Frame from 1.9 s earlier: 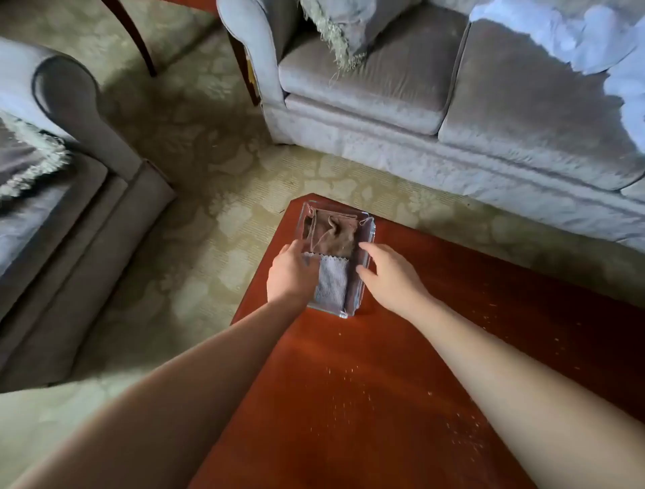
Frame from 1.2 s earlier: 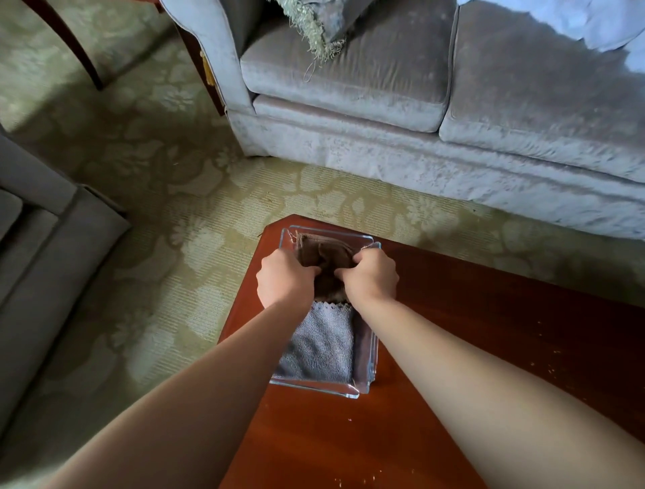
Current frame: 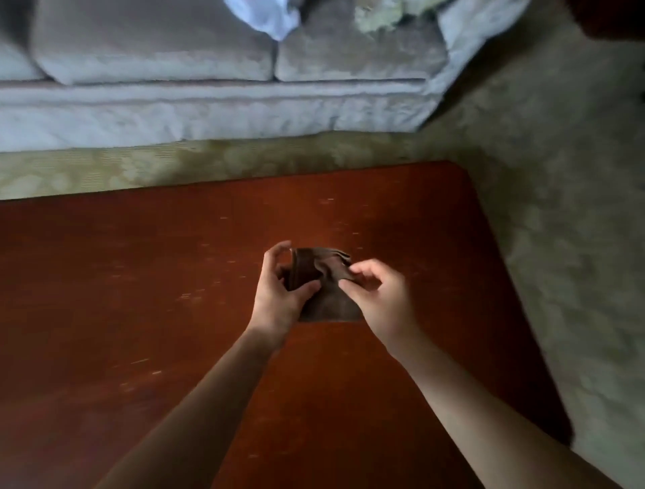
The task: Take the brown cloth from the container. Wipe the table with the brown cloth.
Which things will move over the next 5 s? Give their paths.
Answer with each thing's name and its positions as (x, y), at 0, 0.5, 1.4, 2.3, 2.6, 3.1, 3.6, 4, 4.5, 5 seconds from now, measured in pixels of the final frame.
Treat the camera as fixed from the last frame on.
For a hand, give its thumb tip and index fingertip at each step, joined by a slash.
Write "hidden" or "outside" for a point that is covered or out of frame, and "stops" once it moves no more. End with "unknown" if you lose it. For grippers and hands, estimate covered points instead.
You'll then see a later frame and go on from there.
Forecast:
brown cloth: (326, 284) (420, 283) (427, 171) (472, 280) (520, 424) (495, 317) (535, 420) (496, 436) (470, 272) (391, 186)
left hand: (318, 285)/(296, 243) (384, 269)/(378, 255) (407, 231)/(387, 223) (452, 347)/(435, 332) (452, 346)/(435, 331) (460, 345)/(437, 331) (458, 346)/(437, 334) (457, 345)/(436, 332) (450, 321)/(425, 305) (437, 283)/(406, 271)
right hand: (342, 285)/(347, 276) (433, 280)/(428, 261) (431, 177)/(424, 158) (467, 307)/(455, 278) (531, 468)/(505, 432) (491, 350)/(478, 317) (540, 466)/(519, 427) (513, 482)/(486, 443) (477, 304)/(456, 276) (393, 204)/(385, 176)

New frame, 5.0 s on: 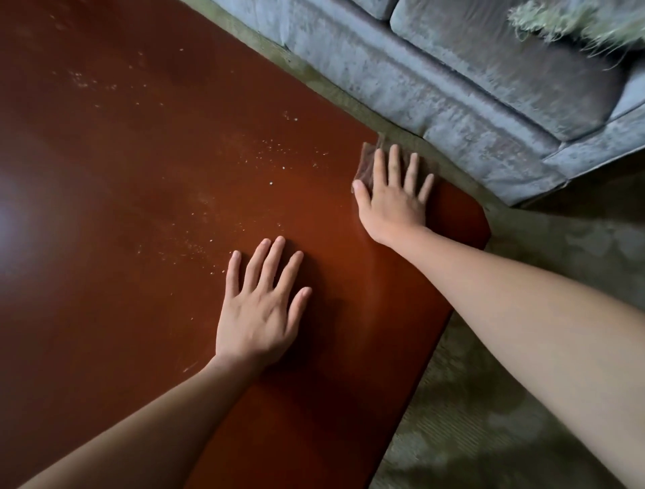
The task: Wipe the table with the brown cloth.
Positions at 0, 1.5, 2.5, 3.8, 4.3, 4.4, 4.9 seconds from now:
brown cloth: (379, 168) (227, 237) (34, 427) (79, 206) (94, 256) (96, 302) (284, 110)
left hand: (303, 286)/(293, 250) outside outside outside outside/(10, 250) outside/(19, 254) (84, 229)/(50, 217)
right hand: (358, 182)/(381, 153) (196, 276)/(238, 225) outside/(18, 422) (65, 245)/(57, 202) (85, 331)/(70, 279) (75, 404)/(47, 360) (265, 139)/(278, 112)

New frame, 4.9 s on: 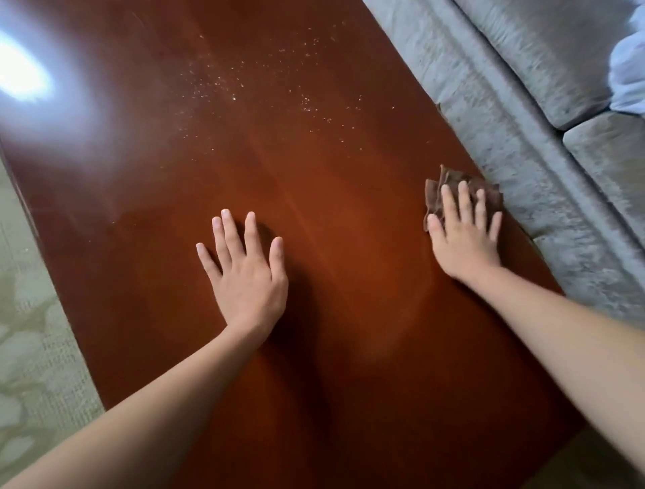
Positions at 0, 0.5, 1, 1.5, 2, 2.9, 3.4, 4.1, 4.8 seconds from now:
brown cloth: (461, 198) (449, 234) (445, 158) (473, 195) (226, 178) (114, 242) (104, 220) (46, 161) (147, 130)
left hand: (274, 240)/(246, 214) (344, 203)/(318, 176) (342, 205)/(314, 178) (338, 200)/(314, 172) (141, 204)/(128, 178) outside/(15, 222) outside/(66, 195) outside/(37, 192) (66, 161)/(34, 134)
right hand: (433, 216)/(449, 193) (431, 269)/(434, 232) (414, 179)/(430, 152) (451, 208)/(471, 190) (200, 218)/(205, 179) (80, 294)/(87, 240) (81, 278)/(77, 230) (28, 205)/(24, 160) (127, 167)/(130, 126)

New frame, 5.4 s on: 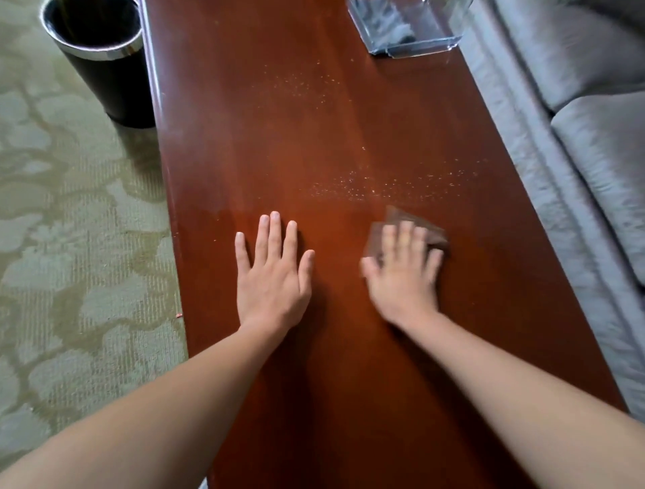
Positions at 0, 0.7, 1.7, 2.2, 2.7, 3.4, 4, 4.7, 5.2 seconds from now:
brown cloth: (405, 240) (551, 302) (493, 316) (592, 385) (566, 328) (452, 204) (512, 199) (482, 204) (280, 190)
left hand: (308, 250)/(289, 217) (415, 301)/(401, 274) (422, 294)/(409, 270) (420, 294)/(411, 271) (416, 293)/(414, 271) (416, 296)/(405, 271) (418, 295)/(405, 271) (349, 281)/(343, 267) (179, 278)/(153, 274)
right hand: (372, 255)/(397, 227) (523, 306)/(542, 288) (469, 344)/(476, 303) (556, 387)/(577, 368) (532, 336)/(555, 313) (422, 219)/(439, 189) (481, 202)/(508, 185) (455, 221)/(472, 195) (249, 219)/(268, 178)

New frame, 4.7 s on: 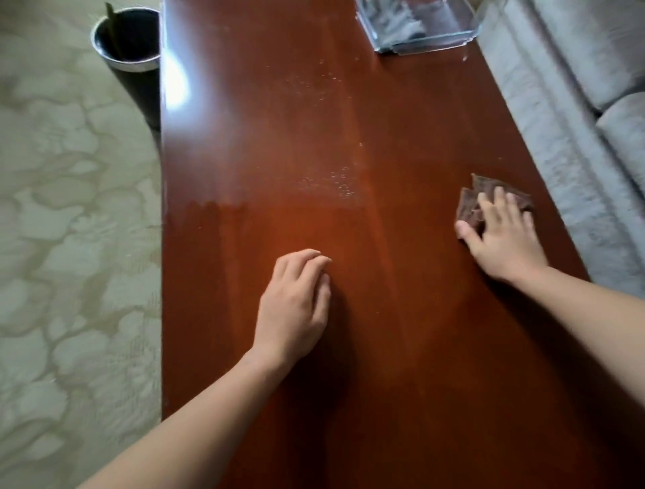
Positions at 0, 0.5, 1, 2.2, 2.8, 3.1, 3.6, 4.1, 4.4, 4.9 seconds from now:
brown cloth: (492, 206) (269, 183) (216, 263) (199, 137) (199, 167) (236, 140) (317, 142) (500, 163) (425, 181) (527, 163)
left hand: (324, 276)/(323, 263) (161, 261)/(144, 259) (115, 252)/(167, 250) (109, 180)/(170, 199) (125, 156)/(177, 176) (150, 122)/(179, 143) (218, 146)/(208, 125) (361, 157)/(360, 141) (379, 155)/(374, 140) (381, 158)/(374, 143)
right hand: (459, 223)/(484, 197) (236, 210)/(259, 171) (179, 303)/(202, 251) (167, 158)/(192, 127) (162, 192)/(184, 154) (208, 156)/(226, 134) (281, 156)/(307, 134) (471, 167)/(492, 154) (401, 192)/(413, 171) (513, 158)/(541, 157)

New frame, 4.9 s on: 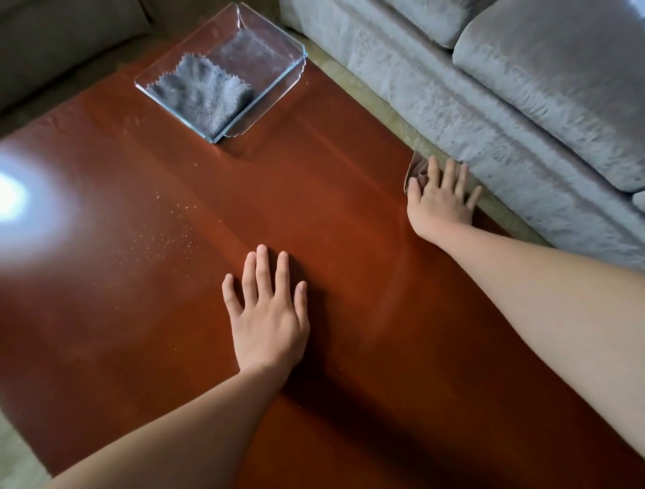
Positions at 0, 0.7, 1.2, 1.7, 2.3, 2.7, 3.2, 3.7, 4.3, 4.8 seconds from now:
brown cloth: (428, 174) outside (404, 293) outside outside outside outside (464, 397) outside (510, 356)
left hand: (297, 282)/(277, 255) (262, 293)/(278, 268) (266, 354)/(275, 322) (274, 375)/(277, 341) outside/(261, 445) (187, 454)/(201, 406) (319, 430)/(322, 391) (373, 368)/(368, 338) (497, 389)/(492, 362) (468, 368)/(454, 343)
right hand: (415, 180)/(436, 158) outside (375, 319)/(392, 281) outside outside outside outside (443, 439)/(449, 389) outside (484, 387)/(494, 346)

